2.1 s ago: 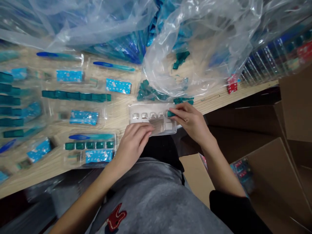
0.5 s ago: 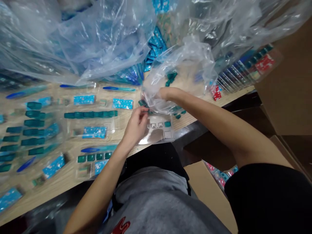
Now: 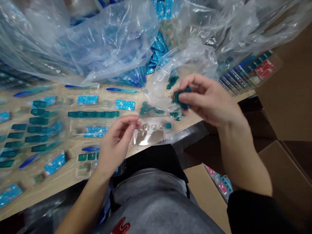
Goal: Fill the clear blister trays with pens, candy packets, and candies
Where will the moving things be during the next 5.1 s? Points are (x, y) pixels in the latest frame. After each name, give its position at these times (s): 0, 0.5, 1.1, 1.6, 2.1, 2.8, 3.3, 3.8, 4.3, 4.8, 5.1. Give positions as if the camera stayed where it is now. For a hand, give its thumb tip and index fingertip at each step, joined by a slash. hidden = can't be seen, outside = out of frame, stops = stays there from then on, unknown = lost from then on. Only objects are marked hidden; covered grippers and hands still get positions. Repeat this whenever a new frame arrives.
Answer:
bunch of teal candies: (182, 98) (149, 138) (148, 138) (146, 141) (145, 143) (149, 147) (151, 145) (163, 137) (166, 141) (160, 143) (158, 143)
teal candy: hidden hidden hidden hidden (137, 144) (143, 144) (144, 144) (150, 132) (150, 136) (147, 140) (145, 141)
left hand: (135, 125)/(139, 120) (143, 142)/(142, 132) (137, 142)/(145, 131) (137, 143)/(142, 135) (137, 144)/(141, 136) (136, 144)/(145, 141) (143, 147)/(150, 138) (134, 132)/(138, 130) (149, 138)/(153, 134) (146, 143)/(151, 135) (143, 144)/(148, 137)
right hand: (171, 97)/(178, 90) (144, 137)/(143, 131) (139, 139)/(143, 134) (139, 140)/(143, 135) (138, 144)/(140, 140) (143, 144)/(140, 140) (145, 146)/(143, 142) (157, 131)/(156, 130) (162, 134)/(160, 134) (151, 143)/(150, 141) (147, 141)/(148, 143)

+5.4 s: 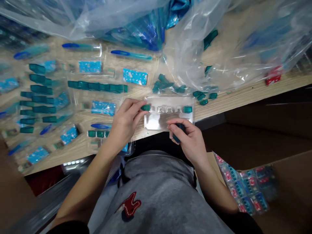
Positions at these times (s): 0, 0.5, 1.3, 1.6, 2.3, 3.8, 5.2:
bunch of teal candies: (178, 132) (176, 125) (174, 129) (179, 128) (182, 127) (180, 138) (193, 128)
teal candy: (146, 108) (152, 109) stops
teal candy: hidden hidden (167, 126) (158, 118) (161, 111) stops
teal candy: hidden hidden hidden hidden hidden (167, 133) (174, 110)
left hand: (146, 111)/(149, 103) (153, 113)/(155, 106) (163, 131)/(168, 123) (157, 119)/(158, 114) (161, 114)/(164, 111) (161, 135)/(169, 129) (176, 125)/(183, 119)
right hand: (168, 125)/(166, 123) (170, 126)/(170, 112) (167, 131)/(163, 118) (169, 127)/(168, 116) (173, 126)/(172, 118) (169, 134)/(168, 131) (185, 128)/(187, 120)

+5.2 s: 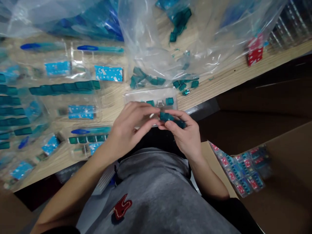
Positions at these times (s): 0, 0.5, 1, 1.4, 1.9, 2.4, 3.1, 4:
bunch of teal candies: (173, 120) (173, 130) (176, 129) (187, 119) (175, 113) (181, 117) hidden (193, 112)
teal candy: hidden (159, 127) (159, 122) (160, 102) (160, 103) (165, 110) (161, 103) (163, 102)
left hand: (155, 119)/(161, 112) (155, 129)/(163, 124) (159, 125)/(162, 117) (161, 100)/(159, 102) (156, 103)/(159, 102) (163, 108)/(161, 105) (157, 98)/(157, 101) (149, 123)/(149, 126)
right hand: (164, 121)/(166, 113) (156, 130)/(160, 123) (158, 122)/(165, 128) (174, 111)/(171, 108) (165, 105)/(160, 101) (165, 111)/(168, 114) (160, 106)/(157, 99) (175, 101)/(173, 94)

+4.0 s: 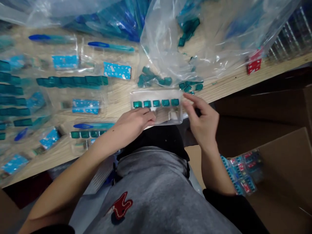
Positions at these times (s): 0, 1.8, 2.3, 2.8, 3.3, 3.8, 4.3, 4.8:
clear blister tray: (156, 109) (166, 106) (82, 87) stops
teal candy: (175, 102) (183, 96) (104, 74) stops
bunch of teal candies: (197, 112) (184, 129) (169, 122) (131, 132) (151, 140) (141, 138) (141, 136) (138, 129)
teal candy: (137, 104) (142, 102) (53, 83) stops
teal candy: (147, 104) (153, 100) (65, 81) stops
teal candy: (156, 103) (162, 99) (77, 79) stops
teal candy: (166, 103) (172, 98) (89, 77) stops
teal candy: hidden hidden hidden hidden hidden hidden (139, 136) (136, 129)
left hand: (153, 121)/(152, 124) (157, 122)/(162, 119) outside (89, 139)/(98, 127) (143, 139)/(144, 141) (137, 140)/(133, 145) (136, 138)/(140, 137) (131, 137)/(132, 132)
right hand: (181, 101)/(179, 95) (172, 122)/(172, 114) (159, 124)/(162, 110) (131, 139)/(128, 89) (145, 144)/(135, 131) (138, 151)/(135, 147) (138, 147)/(138, 127) (134, 131)/(133, 119)

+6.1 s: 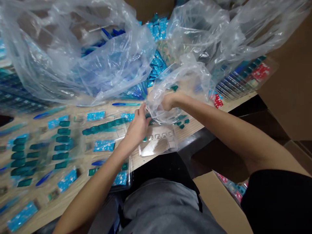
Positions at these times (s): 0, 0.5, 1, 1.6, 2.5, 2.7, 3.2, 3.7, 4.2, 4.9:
bunch of teal candies: hidden hidden hidden (166, 143) (185, 150) (191, 144) (179, 150) (168, 156) (164, 160) (174, 142)
teal candy: hidden hidden hidden hidden hidden hidden hidden (158, 157) (157, 160) (149, 138)
left hand: (149, 119)/(148, 107) (146, 108)/(148, 109) (137, 114)/(139, 110) (160, 149)/(161, 140) (179, 133)/(182, 132) (179, 130)/(183, 128) (172, 154)/(176, 150) (162, 160)/(159, 153) (159, 164)/(158, 159) (151, 143)/(152, 137)

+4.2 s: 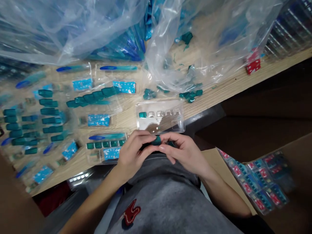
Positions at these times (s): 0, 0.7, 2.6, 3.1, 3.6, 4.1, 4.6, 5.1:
bunch of teal candies: (165, 142) (180, 120) hidden hidden hidden hidden hidden hidden
teal candy: (156, 140) (149, 114) stops
teal candy: hidden (180, 120) (158, 114) stops
bunch of teal candies: hidden hidden hidden hidden (179, 62) (160, 97) (151, 115) (159, 123)
teal candy: hidden hidden hidden hidden hidden (157, 108) (123, 124) (117, 124)
left hand: (159, 145)/(157, 139) (152, 119)/(153, 113) (142, 129)/(150, 128) (154, 94)/(153, 88) (143, 98)/(143, 90) (163, 114)/(151, 86) (113, 111)/(130, 113) (119, 123)/(126, 115)
right hand: (156, 145)/(157, 143) (174, 124)/(172, 116) (160, 111)/(152, 103) unknown

